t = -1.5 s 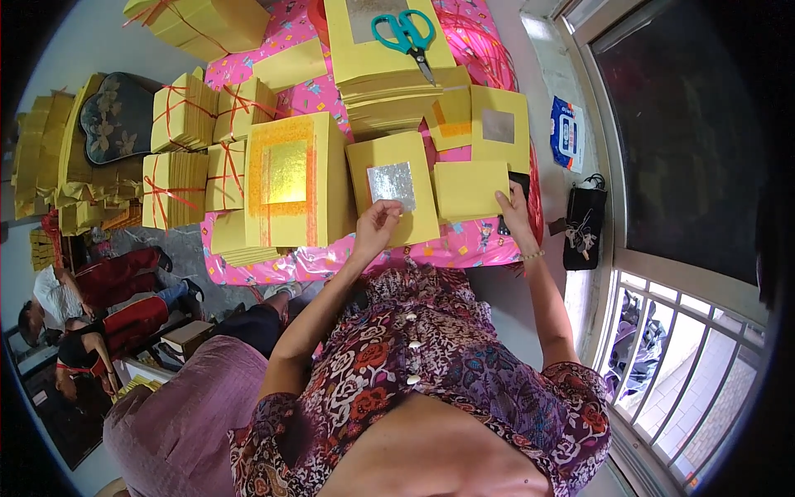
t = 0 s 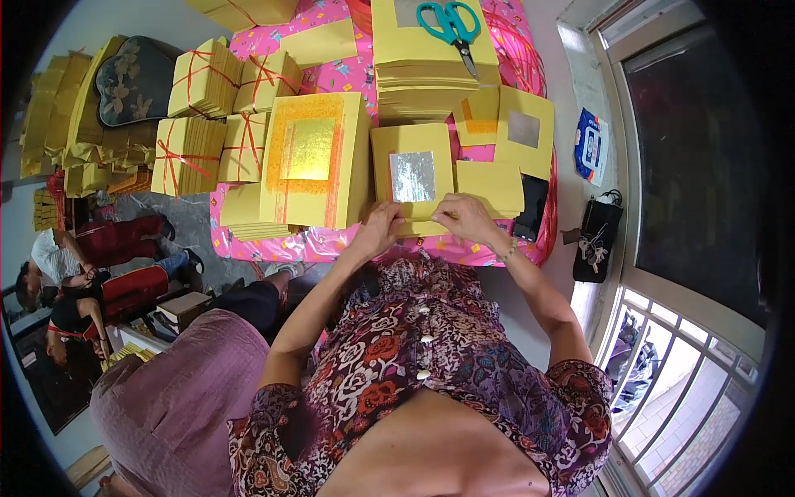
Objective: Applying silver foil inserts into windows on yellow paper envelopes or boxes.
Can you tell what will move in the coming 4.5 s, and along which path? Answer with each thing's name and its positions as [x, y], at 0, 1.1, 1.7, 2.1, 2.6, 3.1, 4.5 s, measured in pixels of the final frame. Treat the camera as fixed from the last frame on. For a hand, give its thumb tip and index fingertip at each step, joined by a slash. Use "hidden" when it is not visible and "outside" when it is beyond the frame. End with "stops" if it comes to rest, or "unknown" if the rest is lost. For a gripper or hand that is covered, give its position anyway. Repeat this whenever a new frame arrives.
yellow paper sheets with silver foil: [412, 175] [412, 175] [414, 156] stops
left hand: [400, 222]/[399, 215] [398, 216]/[396, 215] [429, 208]/[430, 168] [433, 201]/[426, 156] unknown
right hand: [436, 219]/[440, 218] [434, 213]/[441, 213] [430, 137]/[437, 138] [423, 130]/[417, 121] [413, 134]/[406, 125] [407, 136]/[403, 127] [435, 172]/[440, 169]

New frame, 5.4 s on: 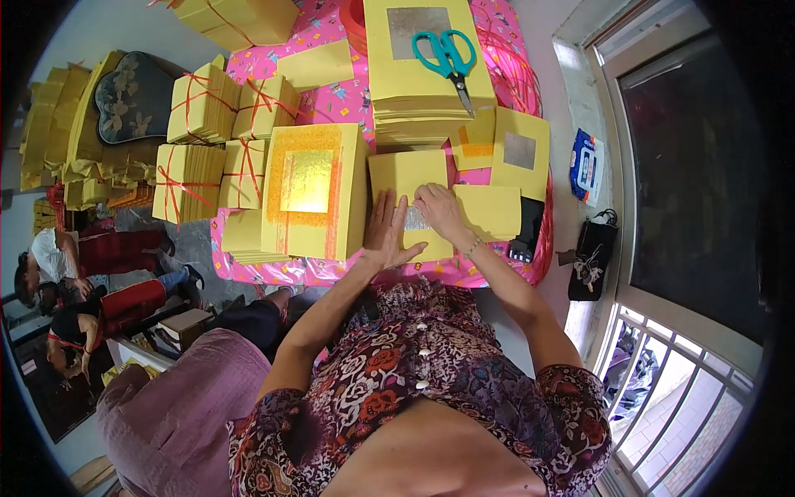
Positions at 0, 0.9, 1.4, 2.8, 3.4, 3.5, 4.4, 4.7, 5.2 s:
yellow paper sheets with silver foil: [409, 178] [409, 171] [489, 196] [481, 212] stops
yellow paper sheets with silver foil: [427, 241] [427, 241] [427, 241] [427, 241] [407, 229] stops
left hand: [422, 245]/[403, 198] [394, 192]/[400, 198] [422, 234]/[426, 223] [403, 263]/[406, 239] [402, 250]/[400, 243] [400, 243]/[398, 238] [397, 238]/[397, 239] stops
right hand: [417, 203]/[423, 199] [423, 193]/[428, 173] [513, 203]/[522, 189] [488, 220]/[489, 213] [426, 250]/[430, 243] [426, 245]/[431, 241] [424, 235]/[430, 234] [423, 237]/[430, 235] [422, 248]/[429, 236]

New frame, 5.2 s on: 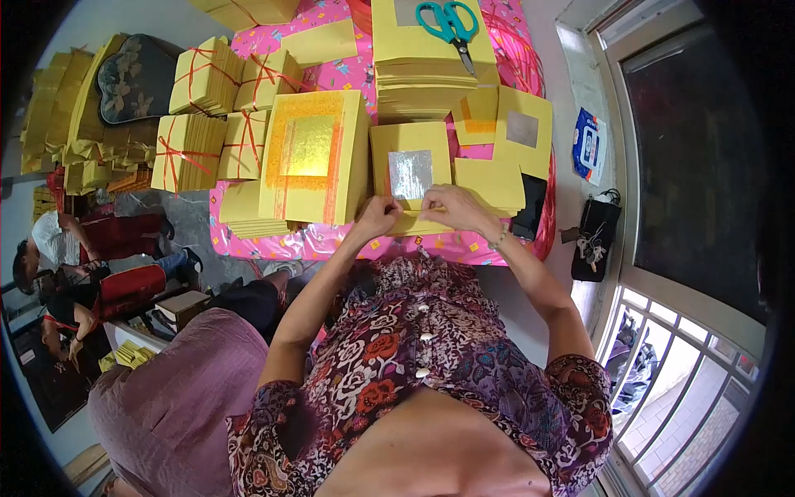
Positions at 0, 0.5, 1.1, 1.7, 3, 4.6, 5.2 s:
left hand: [396, 212]/[395, 215] [397, 211]/[395, 213] [397, 215]/[403, 206] [406, 225]/[406, 208] [389, 218]/[385, 189] [395, 213]/[397, 204] [403, 219]/[401, 215]
right hand: [423, 221]/[431, 209] [425, 221]/[434, 207] [425, 232]/[426, 205] [424, 222]/[433, 206] [416, 207]/[418, 209] stops

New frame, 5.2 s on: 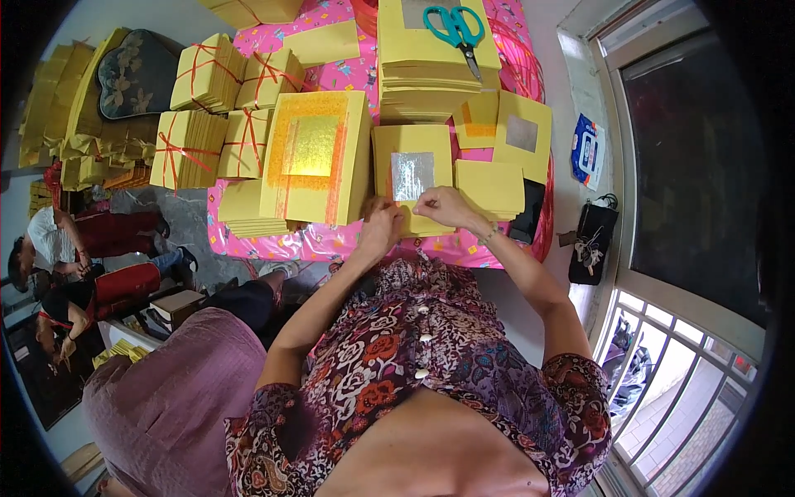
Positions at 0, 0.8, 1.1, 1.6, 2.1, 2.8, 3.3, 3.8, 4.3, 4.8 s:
yellow paper sheets with silver foil: [412, 173] [413, 174] [412, 173] [413, 174] [412, 165] [411, 166] [413, 154] stops
left hand: [403, 221]/[400, 217] [399, 226]/[399, 218] [397, 223]/[398, 219] [402, 229]/[401, 219] [394, 202]/[397, 194] [398, 202]/[403, 179] [419, 208]/[418, 168] [424, 207]/[415, 168] [431, 209]/[415, 168] [434, 216]/[416, 169]
right hand: [415, 212]/[419, 211] [424, 219]/[430, 216] [422, 217]/[431, 215] [422, 216]/[430, 215] [455, 160]/[456, 159] [429, 176]/[429, 172] [426, 132]/[425, 130] [409, 136]/[409, 132] [408, 140]/[408, 133] [427, 178]/[434, 174]

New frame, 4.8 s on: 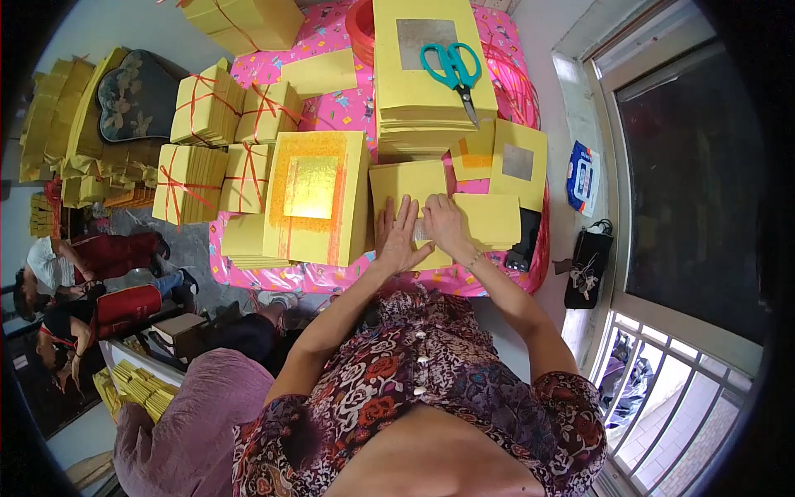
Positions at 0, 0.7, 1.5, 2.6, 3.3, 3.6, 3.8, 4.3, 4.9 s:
yellow paper sheets with silver foil: [409, 186] [409, 187] [409, 188] [482, 224] [486, 217] stops
yellow paper sheets with silver foil: [430, 255] [430, 255] [430, 255] [430, 255] [414, 231] stops
left hand: [431, 247]/[413, 201] [419, 253]/[403, 208] [393, 202]/[400, 205] [401, 261]/[404, 242] [392, 267]/[396, 246] [394, 264]/[395, 249] [394, 264]/[393, 253] [390, 261]/[390, 252] [391, 256]/[391, 249]
right hand: [424, 209]/[431, 206] [417, 213]/[427, 204] [419, 215]/[419, 196] [495, 229]/[498, 216] [422, 268]/[421, 249] [421, 266]/[424, 252] [421, 263]/[425, 252] [421, 267]/[422, 248] [417, 258]/[425, 249]

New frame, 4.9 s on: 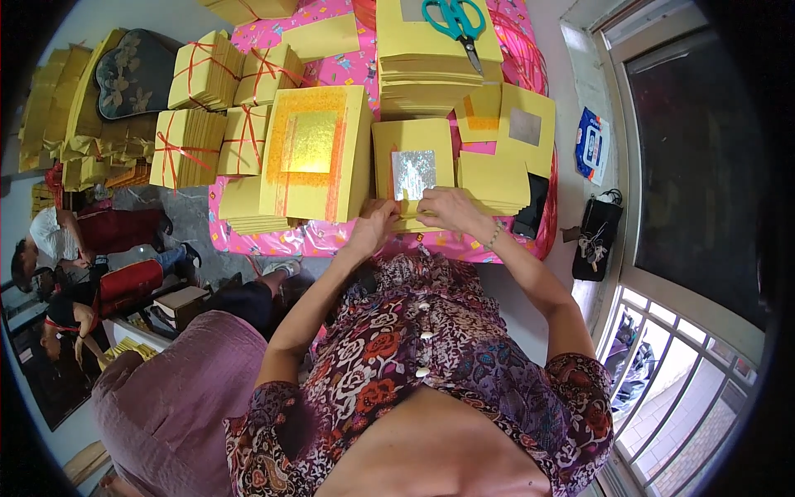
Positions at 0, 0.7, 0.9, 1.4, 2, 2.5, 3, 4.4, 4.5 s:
left hand: [394, 219]/[394, 211] [395, 227]/[375, 192] [396, 215]/[387, 194] [389, 213]/[393, 204] [388, 211]/[392, 209] [397, 218]/[396, 198] [398, 207]/[401, 194] [403, 174]/[395, 156] [401, 170]/[395, 156]
right hand: [421, 221]/[429, 212] [426, 208]/[430, 206] [426, 209]/[430, 207] [424, 208]/[428, 207] [420, 220]/[425, 208] [421, 213]/[427, 206] [424, 210]/[421, 193] [452, 170]/[457, 152] [453, 165]/[457, 151]

